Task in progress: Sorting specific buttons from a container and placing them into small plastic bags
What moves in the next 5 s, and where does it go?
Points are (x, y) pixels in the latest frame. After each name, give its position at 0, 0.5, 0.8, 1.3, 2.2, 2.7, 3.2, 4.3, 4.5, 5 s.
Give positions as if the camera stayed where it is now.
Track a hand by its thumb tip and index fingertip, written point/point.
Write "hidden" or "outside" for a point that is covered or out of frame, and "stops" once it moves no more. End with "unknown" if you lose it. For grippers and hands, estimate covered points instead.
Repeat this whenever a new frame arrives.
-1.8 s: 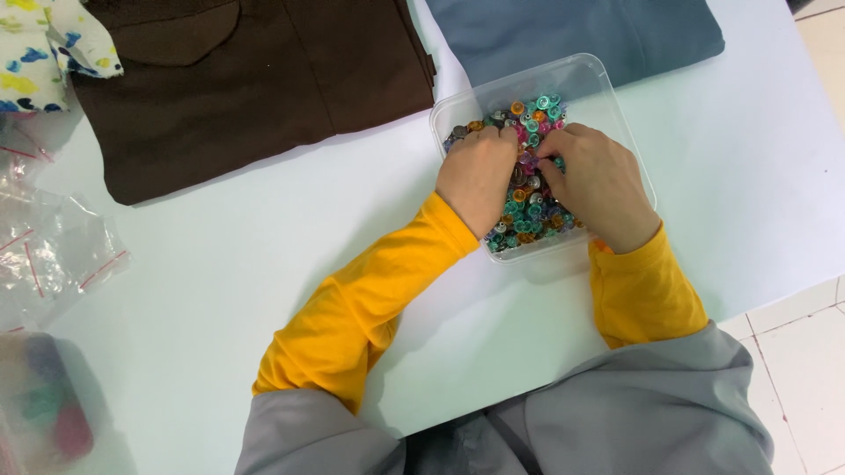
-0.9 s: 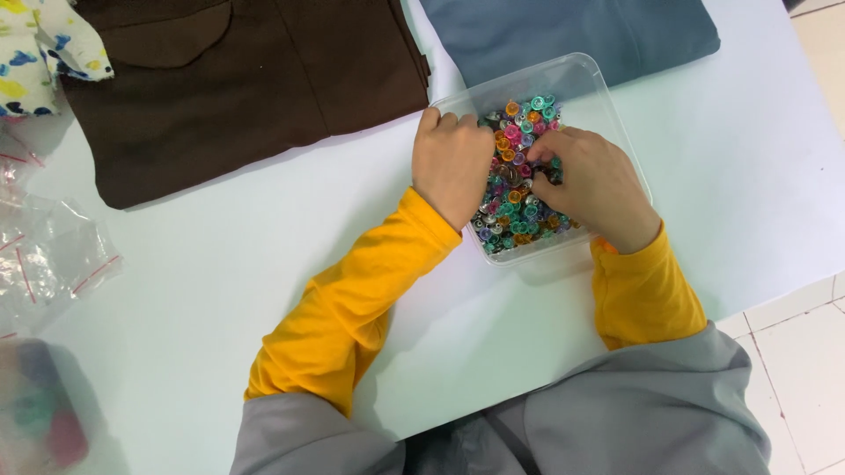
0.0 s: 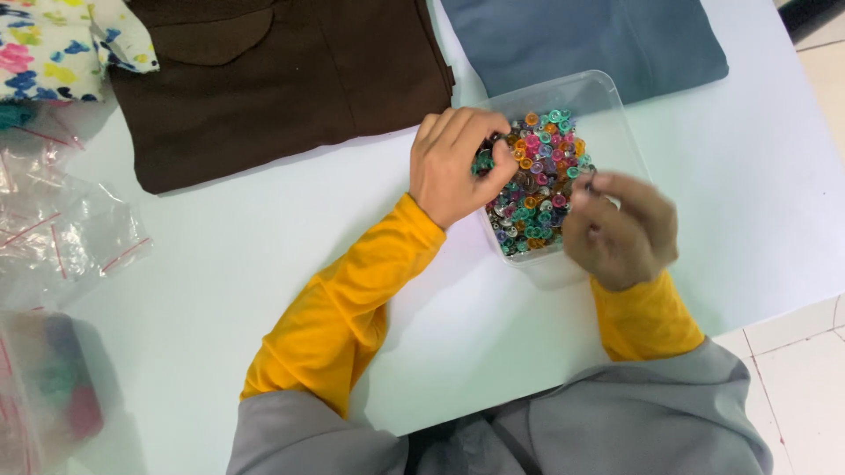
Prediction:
round black button: (494, 137) (328, 233) (331, 229) (330, 215) stops
round black button: (590, 186) (441, 208) (375, 217) (376, 203) stops
left hand: (505, 145)/(510, 130) (325, 239)/(323, 219) (326, 236)/(326, 227) (319, 227)/(323, 214) (528, 219)/(532, 188) (512, 196)/(525, 150) (530, 122)/(530, 124) (539, 184)/(524, 181) (548, 171)/(539, 163) (539, 158)/(541, 139)
right hand: (587, 195)/(578, 200) (381, 281)/(374, 277) (355, 226)/(354, 218) (353, 216)/(352, 205) (552, 213)/(543, 162) (535, 206)/(538, 149) (570, 148)/(554, 129) (552, 195)/(548, 177) (552, 176)/(554, 165) (565, 155)/(553, 135)

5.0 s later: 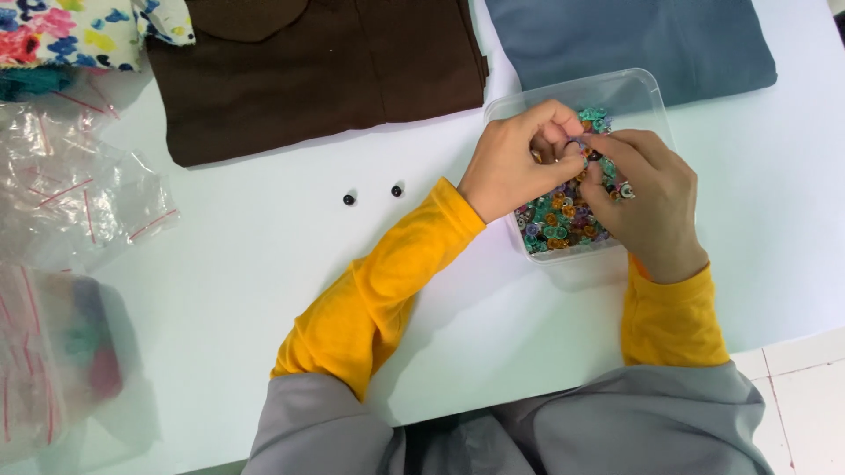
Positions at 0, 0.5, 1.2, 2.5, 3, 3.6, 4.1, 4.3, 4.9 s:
round black button: (396, 191) (396, 191) (330, 202) (355, 190) stops
round black button: hidden (322, 223) hidden hidden (278, 208) stops
round black button: hidden hidden hidden (355, 193) (404, 190) stops
left hand: (570, 160)/(574, 140) (323, 229)/(316, 220) (274, 221)/(269, 205) (275, 230)/(263, 207) (554, 226)/(560, 206) (539, 194)/(559, 149) (563, 170)/(566, 134) (574, 159)/(577, 124) (590, 152)/(594, 105)
right hand: (597, 159)/(587, 137) (386, 281)/(370, 283) (303, 212)/(300, 207) (333, 218)/(320, 207) (574, 218)/(568, 169) (567, 209)/(580, 147) (601, 163)/(598, 126) (610, 148)/(608, 117) (643, 136)/(623, 108)

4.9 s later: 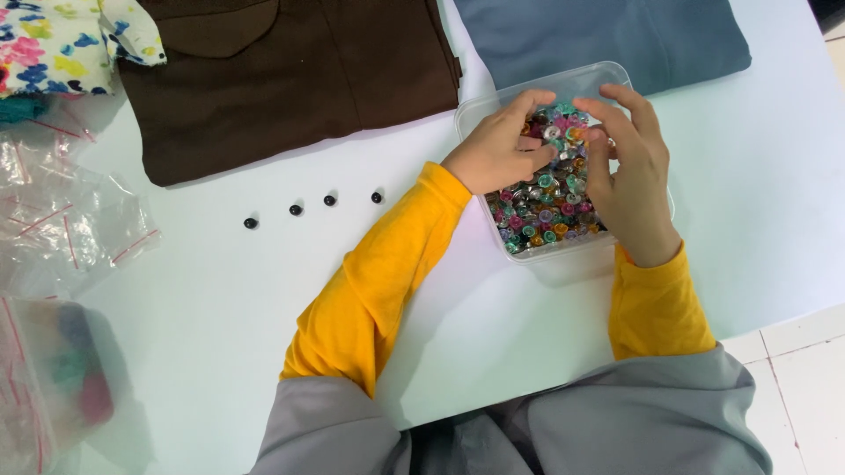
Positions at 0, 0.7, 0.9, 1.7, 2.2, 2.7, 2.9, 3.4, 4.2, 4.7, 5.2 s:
translucent orange button: hidden hidden hidden hidden hidden (499, 113) (428, 209) (320, 262) (321, 223) (329, 239) hidden
round black button: hidden hidden hidden hidden hidden hidden hidden (382, 233) (381, 217) stops
left hand: (555, 150)/(556, 102) (521, 168)/(525, 169) (526, 157)/(524, 175) (539, 134)/(548, 115) (528, 112)/(538, 107) (507, 121)/(511, 102) (424, 216)/(427, 203) (321, 269)/(319, 258) (324, 236)/(322, 219) (331, 244)/(326, 235) (512, 203)/(518, 192)
right hand: (601, 131)/(578, 105) (559, 175)/(560, 144) (558, 173)/(559, 142) (576, 149)/(559, 137) (533, 188)/(516, 181) (586, 132)/(574, 126) (476, 225)/(471, 226) (361, 244)/(352, 240) (372, 233)/(366, 213) (368, 235)/(360, 222) (545, 195)/(532, 181)

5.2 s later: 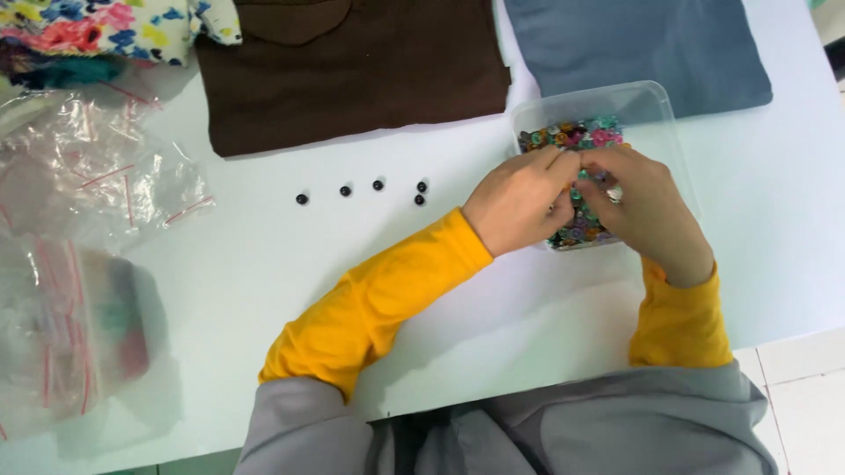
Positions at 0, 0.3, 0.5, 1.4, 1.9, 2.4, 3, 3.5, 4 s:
left hand: (557, 191)/(566, 180) (543, 173)/(549, 176) (543, 166)/(545, 173) (547, 170)/(548, 191) (554, 168)/(568, 146) (579, 153)/(583, 134) (556, 165)/(562, 155) (582, 166)/(601, 134) (560, 173)/(555, 164)
right hand: (587, 187)/(576, 173) (578, 190)/(577, 171) (591, 170)/(587, 165) (565, 201)/(568, 186) (596, 166)/(587, 144) (604, 148)/(602, 129) (583, 187)/(579, 149) (612, 156)/(609, 135) (567, 198)/(564, 189)

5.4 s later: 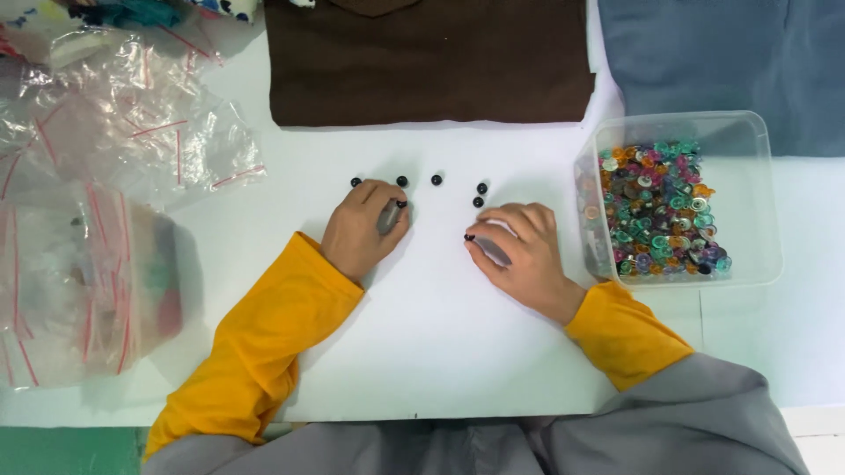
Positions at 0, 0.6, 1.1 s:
round black button: (469, 237) (436, 197) hidden
left hand: (403, 209)/(401, 197) (396, 207)/(393, 193) (507, 232)/(516, 215)
right hand: (469, 242)/(469, 233) (433, 203)/(443, 192) (520, 258)/(525, 244)

